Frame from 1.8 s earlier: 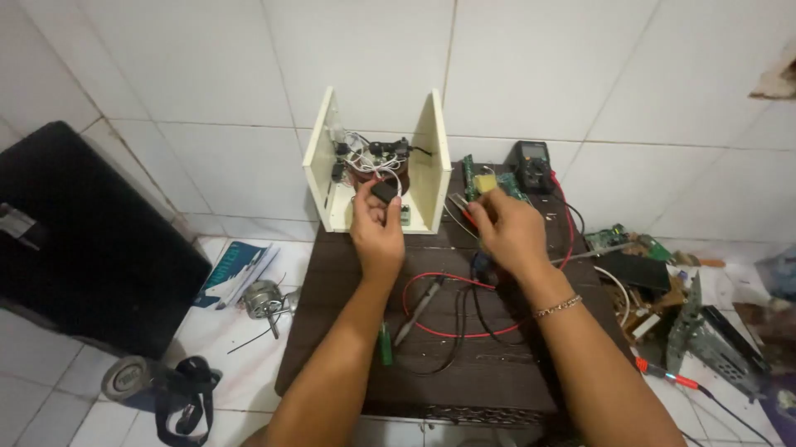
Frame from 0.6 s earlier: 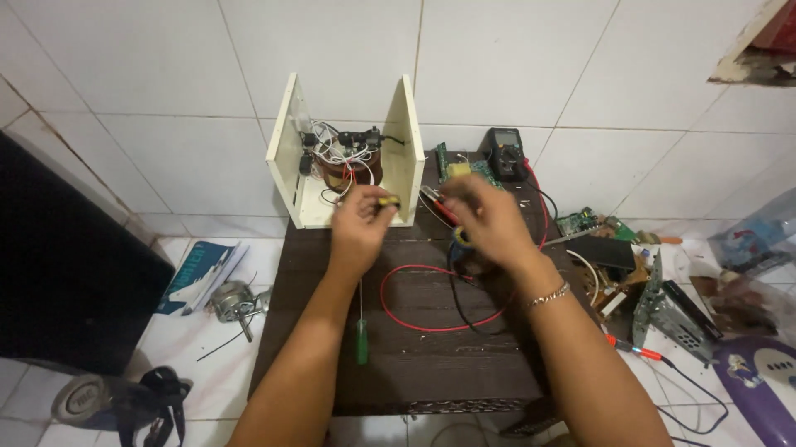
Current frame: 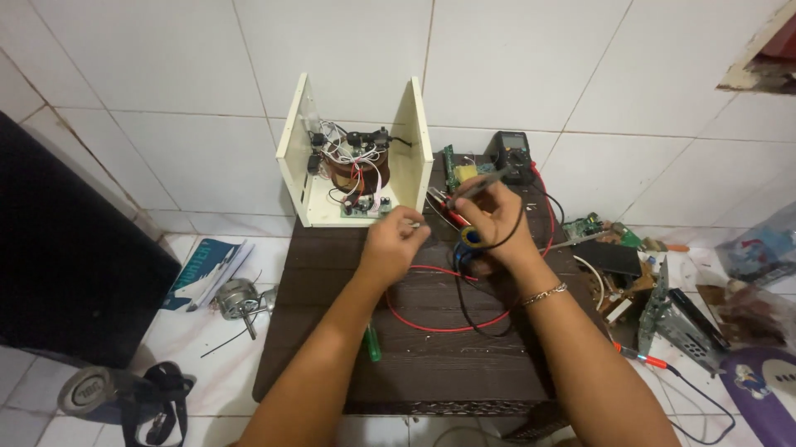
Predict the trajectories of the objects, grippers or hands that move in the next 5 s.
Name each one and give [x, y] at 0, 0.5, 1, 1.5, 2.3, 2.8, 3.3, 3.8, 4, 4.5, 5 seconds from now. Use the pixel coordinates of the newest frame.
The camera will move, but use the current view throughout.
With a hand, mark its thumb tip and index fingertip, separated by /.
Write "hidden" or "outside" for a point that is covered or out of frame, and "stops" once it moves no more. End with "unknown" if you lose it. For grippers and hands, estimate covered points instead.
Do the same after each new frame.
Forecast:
small black and yellow electrical component: [405, 210] [412, 214] [395, 197] [394, 204] [392, 209] [401, 201] [373, 189] [338, 208] [336, 208] [377, 190] [418, 202]
gray multimeter probe with black lead: [479, 186] [475, 210] [410, 266] stops
red-handled screwdriver: hidden hidden hidden hidden hidden [565, 131] hidden hidden hidden [483, 185] [544, 178]
left hand: [426, 230]/[420, 224] [402, 199]/[402, 212] [401, 205]/[387, 192] [399, 214]/[391, 199] [398, 216]/[392, 203] [405, 210]/[400, 197] [385, 191]/[377, 179] [348, 211]/[328, 193] [346, 218]/[328, 196] [390, 198]/[375, 182] [434, 206]/[422, 195]
right hand: [455, 203]/[457, 192] [441, 213]/[444, 203] [531, 186]/[525, 174] [453, 232]/[446, 226] [420, 179]/[424, 178] [586, 122]/[583, 121] [478, 223]/[493, 217] [459, 220]/[465, 216] [376, 341]/[387, 320] [467, 190]/[473, 196] [528, 165]/[508, 186]

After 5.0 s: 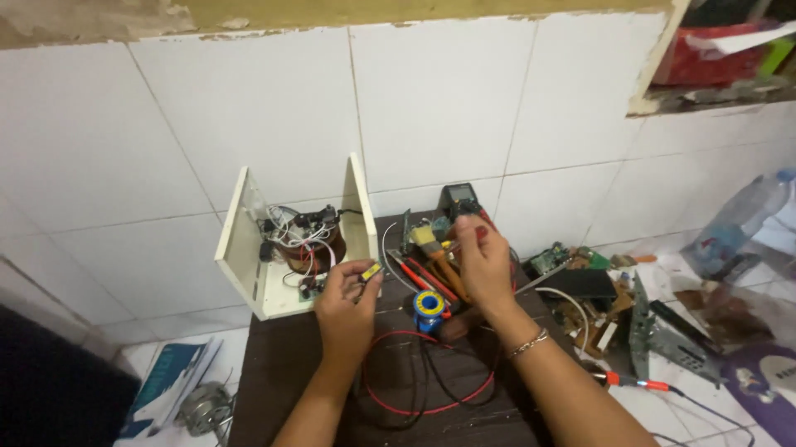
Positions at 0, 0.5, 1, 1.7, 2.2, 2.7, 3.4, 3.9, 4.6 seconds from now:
small black and yellow electrical component: [367, 274] [365, 275] [364, 280] [360, 285] [367, 301] [368, 303] [363, 298] [362, 290] [357, 288]
red-handled screwdriver: [480, 232] [463, 243] [428, 270] [418, 266] hidden hidden hidden [370, 267] [361, 265]
left hand: [384, 275]/[370, 267] [377, 280]/[371, 266] [375, 284]/[370, 273] [366, 290]/[368, 278] [371, 308]/[374, 295] [371, 311]/[373, 297] [369, 307]/[369, 294] [370, 302]/[366, 285] [365, 297]/[361, 281]
right hand: [462, 222]/[449, 244] [437, 240]/[438, 243] [407, 267]/[409, 267] [392, 271]/[400, 269] [399, 272]/[409, 278] [398, 266]/[410, 269] [384, 264]/[394, 259] [361, 238]/[364, 236] [359, 244]/[364, 237]

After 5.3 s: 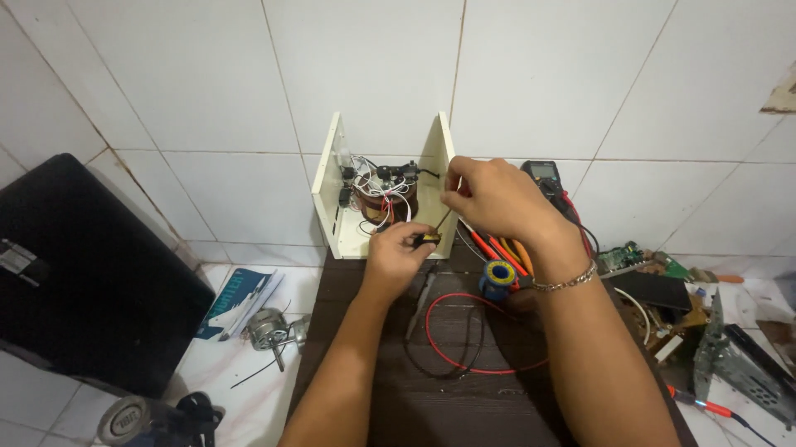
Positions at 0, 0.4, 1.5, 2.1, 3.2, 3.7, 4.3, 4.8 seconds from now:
red-handled screwdriver: [449, 209] [477, 158] [464, 226] [485, 210] [468, 244] [465, 230] [475, 225] [505, 217]
small metal contact piece: hidden hidden hidden hidden hidden hidden [456, 227] [470, 207]
left hand: [433, 249]/[430, 233] [427, 242]/[426, 224] [447, 249]/[441, 230] [444, 246]/[441, 231] [431, 232]/[425, 219] [441, 239]/[437, 227] stops
right hand: [452, 197]/[456, 193] [460, 172]/[466, 163] [460, 241]/[460, 231] [471, 221]/[470, 216] [481, 254]/[483, 251] [459, 240]/[458, 228] [461, 237]/[471, 229] [481, 213]/[482, 213]

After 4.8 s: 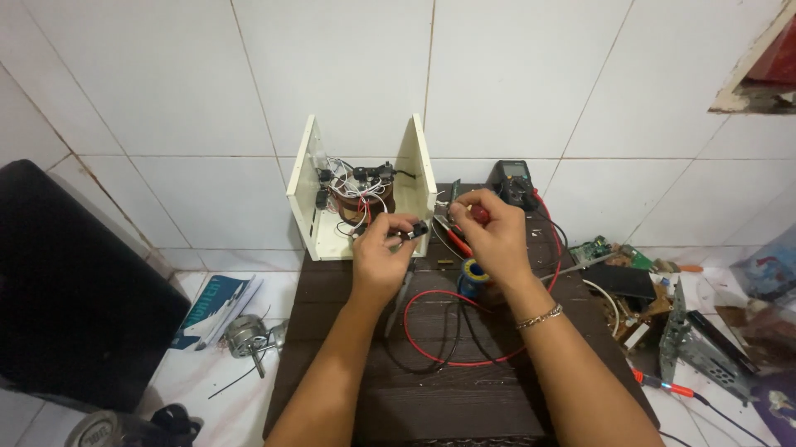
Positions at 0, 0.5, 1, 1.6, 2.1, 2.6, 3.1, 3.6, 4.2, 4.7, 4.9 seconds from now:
small black and yellow electrical component: [414, 231] [424, 266] stops
red-handled screwdriver: [478, 214] [480, 213] [470, 225] [454, 237] [511, 203] [517, 191] [440, 271] stops
needle-nose pliers with red-orange handles: [456, 241] [456, 241] [456, 241] [456, 241] [456, 241] [456, 241] [456, 241] [459, 234] [436, 205] [424, 223] [427, 222]
small metal contact piece: [443, 205] [443, 205] [436, 209] [415, 218] [421, 221] [417, 217] [407, 210] [411, 213] [393, 204] stops
left hand: [419, 239]/[411, 232] [427, 277]/[424, 263] [429, 269]/[417, 244] [421, 224]/[419, 211] [422, 230]/[421, 214] [421, 227]/[420, 214] [404, 221]/[407, 208] [408, 221]/[406, 210] [384, 212]/[390, 202] stops
right hand: [454, 210]/[455, 210] [455, 210]/[455, 208] [449, 212]/[447, 207] [439, 220]/[439, 216] [504, 179]/[481, 201] [501, 183]/[505, 180] [467, 242]/[470, 234] [458, 247]/[470, 242] [448, 218]/[443, 178] [441, 239]/[421, 200] [444, 240]/[425, 202]

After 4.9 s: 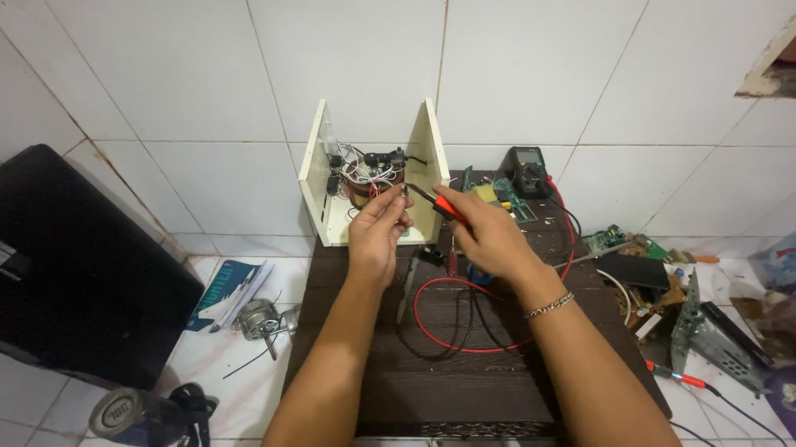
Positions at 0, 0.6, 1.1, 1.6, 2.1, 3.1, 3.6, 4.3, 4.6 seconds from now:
small metal contact piece: [404, 189] [412, 193] [412, 195] [415, 198] [439, 210] [405, 187] stops
left hand: [400, 200]/[400, 187] [409, 202]/[402, 192] [410, 203]/[388, 200] [414, 203]/[393, 204] [434, 217]/[429, 227] [402, 195]/[401, 186] stops
right hand: [456, 227]/[438, 189] [448, 219]/[441, 194] [446, 218]/[441, 197] [449, 214]/[446, 189] [441, 221]/[443, 199] [435, 219]/[437, 198] [430, 220]/[432, 204] stops

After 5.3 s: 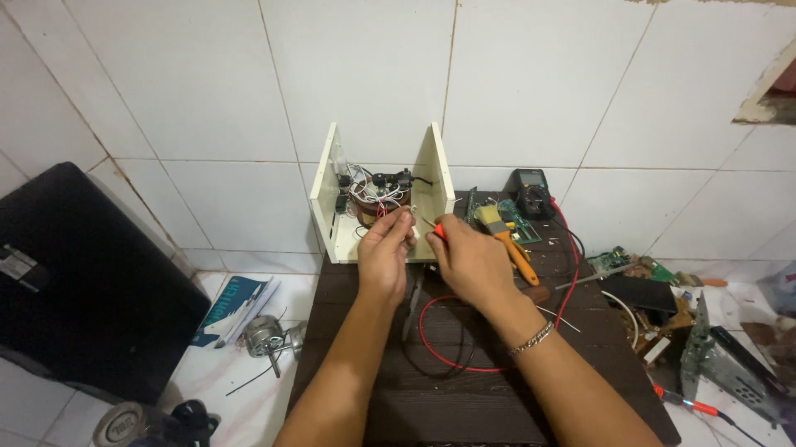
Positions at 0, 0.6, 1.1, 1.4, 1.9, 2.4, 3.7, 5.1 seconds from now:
needle-nose pliers with red-orange handles: [440, 231] [449, 222] [434, 217] [447, 207] [442, 218] [442, 218] [473, 223] [445, 219]
small metal contact piece: [412, 210] [417, 208] [423, 212] [421, 211] [425, 213] [426, 214] [448, 225] [431, 218]
left hand: [406, 215]/[406, 208] [414, 216]/[411, 205] [418, 218]/[418, 209] [417, 216]/[416, 208] [426, 220]/[418, 208] [425, 221]/[418, 215] [450, 232]/[446, 227] [433, 224]/[432, 226]
right hand: [431, 239]/[439, 230] [440, 227]/[444, 210] [434, 226]/[437, 218] [443, 225]/[445, 212] [441, 227]/[441, 215] [441, 227]/[442, 218] [452, 226]/[458, 224] [452, 229]/[450, 222]

